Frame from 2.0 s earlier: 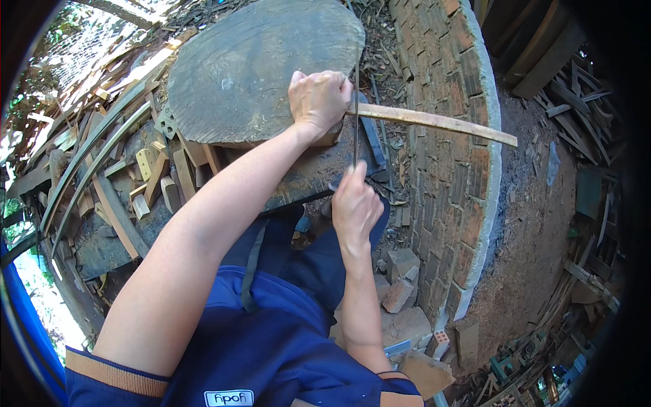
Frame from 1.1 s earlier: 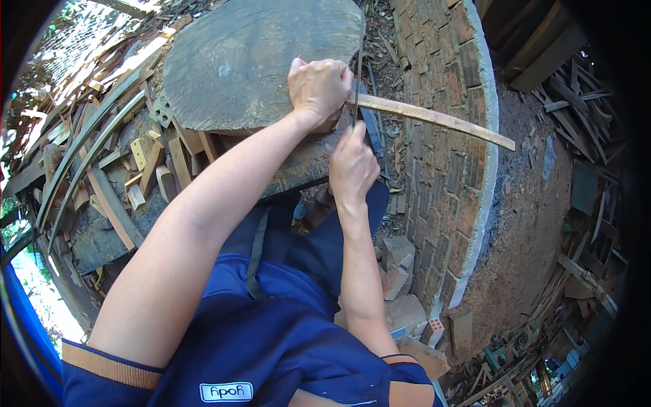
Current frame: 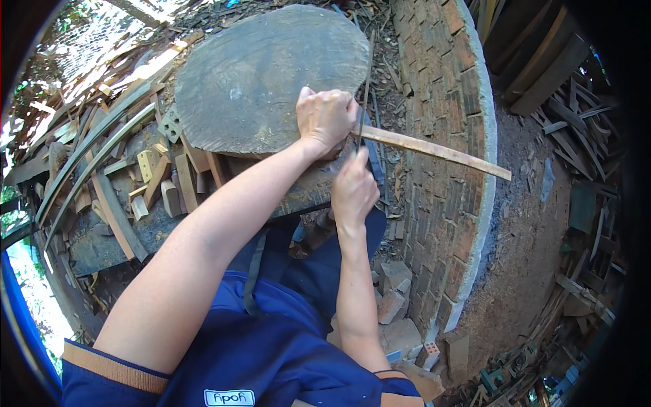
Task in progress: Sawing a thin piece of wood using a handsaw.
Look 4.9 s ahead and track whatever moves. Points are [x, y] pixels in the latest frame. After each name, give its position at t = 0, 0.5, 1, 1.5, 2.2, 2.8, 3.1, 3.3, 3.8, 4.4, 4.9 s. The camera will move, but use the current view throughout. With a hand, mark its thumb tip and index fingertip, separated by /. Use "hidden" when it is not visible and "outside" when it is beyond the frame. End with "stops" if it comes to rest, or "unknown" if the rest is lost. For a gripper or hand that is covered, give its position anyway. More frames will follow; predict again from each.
thin wooden strip: [425, 148] [423, 143] [423, 141] [426, 143] [427, 143] [426, 144] [423, 142] [425, 142] [422, 143] [425, 139] [424, 133]
narrow handsaw blade: [366, 94] [359, 132] [360, 111] [362, 96] [365, 95] [360, 112] [358, 126] [367, 91] [358, 126] [367, 95] [359, 114]
right hand: [349, 161]/[357, 158] [344, 183]/[352, 182] [348, 167]/[356, 164] [350, 158]/[356, 157] [349, 159]/[356, 158] [348, 167]/[354, 166] [346, 177]/[354, 173] [349, 159]/[357, 154] [343, 178]/[352, 175] [350, 160]/[355, 161] [347, 176]/[354, 178]

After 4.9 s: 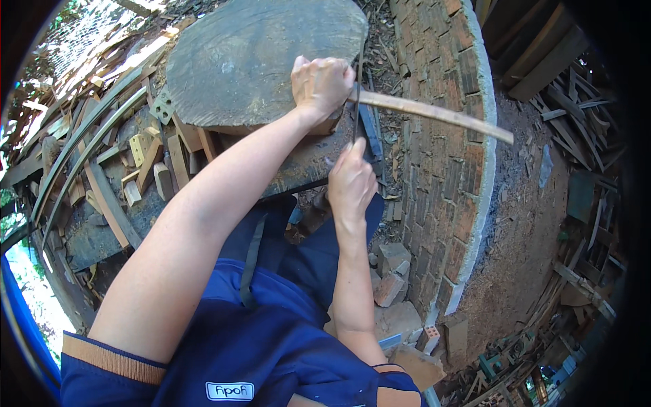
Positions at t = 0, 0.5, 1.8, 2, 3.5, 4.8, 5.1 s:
thin wooden strip: [424, 110] [421, 135] [428, 119] [427, 115] [413, 127] stops
narrow handsaw blade: [358, 90] [366, 76] [444, 64] [436, 56] [453, 82] [367, 79] [360, 83]
left hand: [347, 71]/[339, 84] [348, 77]/[341, 87] [362, 81]/[350, 83] [359, 98]/[350, 90] [340, 82]/[331, 82] [335, 87]/[340, 80] [338, 87]/[343, 81]
right hand: [346, 151]/[353, 154] [349, 136]/[354, 138] [433, 113]/[431, 113] [425, 105]/[423, 110] [425, 120]/[413, 125] [350, 138]/[354, 147] [343, 141]/[348, 149]

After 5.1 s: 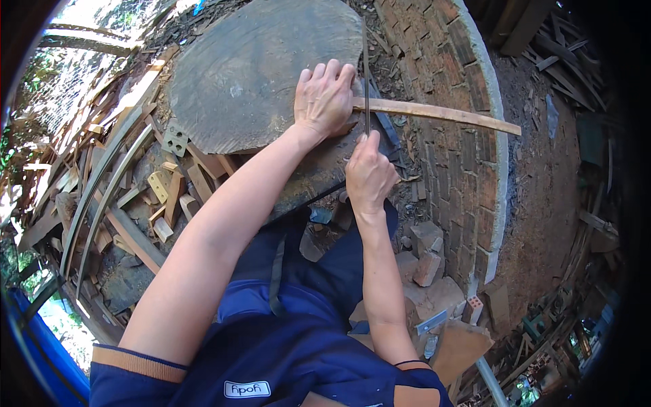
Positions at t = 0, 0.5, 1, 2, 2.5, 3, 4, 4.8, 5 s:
narrow handsaw blade: [366, 79] [368, 87] [372, 85] [373, 79] [368, 98] [368, 100] [371, 98] [373, 73] [369, 108]
left hand: [345, 87]/[348, 80] [346, 83]/[348, 76] [351, 73]/[359, 60] [361, 64]/[348, 74] [350, 61]/[342, 71] [363, 78]/[348, 85] [356, 80]/[348, 88] stops
right hand: [362, 138]/[369, 145] [364, 147]/[371, 151] [365, 145]/[372, 149] [362, 138]/[367, 142] [357, 159]/[361, 165] [355, 161]/[362, 164] [358, 163]/[362, 168] [363, 136]/[366, 142] [358, 168]/[362, 174]

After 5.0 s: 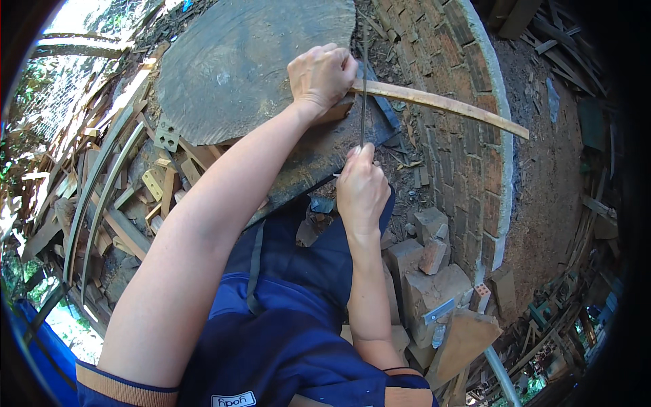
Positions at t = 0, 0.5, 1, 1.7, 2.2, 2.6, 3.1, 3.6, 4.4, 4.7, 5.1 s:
thin wooden strip: [431, 100] [429, 106] [431, 103] [429, 117] [429, 94] [431, 91] [430, 91] [429, 94] [429, 93] stops
narrow handsaw blade: [364, 86] [365, 77] [366, 71] [373, 66] [363, 78] [363, 77] [362, 61] [361, 98] [362, 75] [365, 64] [363, 59]
left hand: [351, 57]/[342, 66] [348, 54]/[341, 66] [348, 51]/[340, 62] [350, 56]/[343, 67] [343, 49]/[338, 60] [343, 50]/[338, 59] stops
right hand: [356, 151]/[361, 158] [352, 138]/[359, 145] [350, 134]/[356, 140] [355, 120]/[359, 132] [355, 143]/[359, 151] [358, 136]/[360, 145] [356, 115]/[361, 121] [351, 158]/[355, 164] [353, 140]/[360, 145] [359, 121]/[362, 125] [356, 121]/[358, 122]

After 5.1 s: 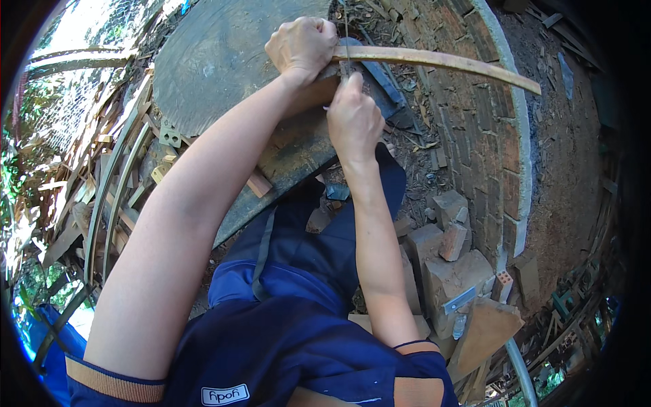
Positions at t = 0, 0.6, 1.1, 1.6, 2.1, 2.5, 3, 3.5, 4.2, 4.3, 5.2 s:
thin wooden strip: [427, 57] [427, 57] [427, 57] [426, 59] [424, 59] [425, 59] [424, 55] [421, 43] [429, 46] [421, 31] [364, 59]
narrow handsaw blade: [347, 33] [351, 65] [350, 34] [351, 36] [347, 70] [346, 76] [348, 59] [345, 35] [348, 43] [342, 38] [420, 58]
left hand: [325, 25]/[320, 34] [326, 26]/[323, 35] [327, 25]/[324, 35] [326, 24]/[325, 35] [323, 26]/[320, 34] [321, 24]/[318, 37] [323, 27]/[320, 36] [323, 22]/[321, 32] [325, 22]/[323, 31] [318, 18]/[315, 27] [285, 101]/[277, 88]
right hand: [348, 98]/[351, 98] [346, 143]/[353, 144] [345, 86]/[351, 92] [347, 97]/[354, 103] [342, 139]/[349, 139] [341, 148]/[346, 152] [349, 127]/[353, 132] [348, 92]/[355, 97] [347, 116]/[352, 119] [350, 102]/[356, 107] [411, 123]/[409, 125]

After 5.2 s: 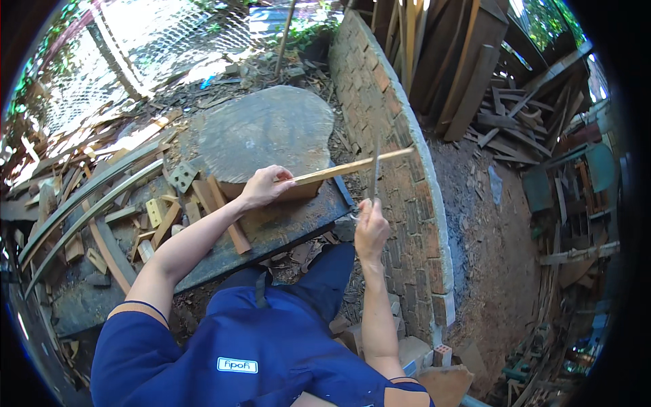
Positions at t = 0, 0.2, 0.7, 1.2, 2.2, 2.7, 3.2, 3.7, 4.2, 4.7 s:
thin wooden strip: [344, 169] [335, 145] [305, 138] [293, 166] [304, 169] [324, 187] [332, 200] [363, 193] [363, 161] [364, 131]
narrow handsaw blade: [374, 169] [377, 144] [343, 130] [290, 93] [285, 105] [359, 123] [370, 134] [375, 138] [369, 120] [367, 94]
left hand: [294, 182]/[289, 174] [280, 175]/[288, 181] [245, 176]/[245, 161] [225, 190]/[227, 174] [238, 193]/[235, 208] [264, 193]/[259, 184] [277, 207]/[277, 192] [303, 186]/[302, 177] [316, 134]/[305, 142] [322, 112]/[313, 115]
right hand: [366, 202]/[364, 206] [367, 199]/[361, 202] [345, 177]/[342, 169] [330, 140]/[333, 140] [330, 149]/[329, 139] [362, 173]/[360, 170] [373, 184]/[370, 183] [388, 184]/[393, 180] [381, 155]/[384, 156] [384, 125]/[386, 126]

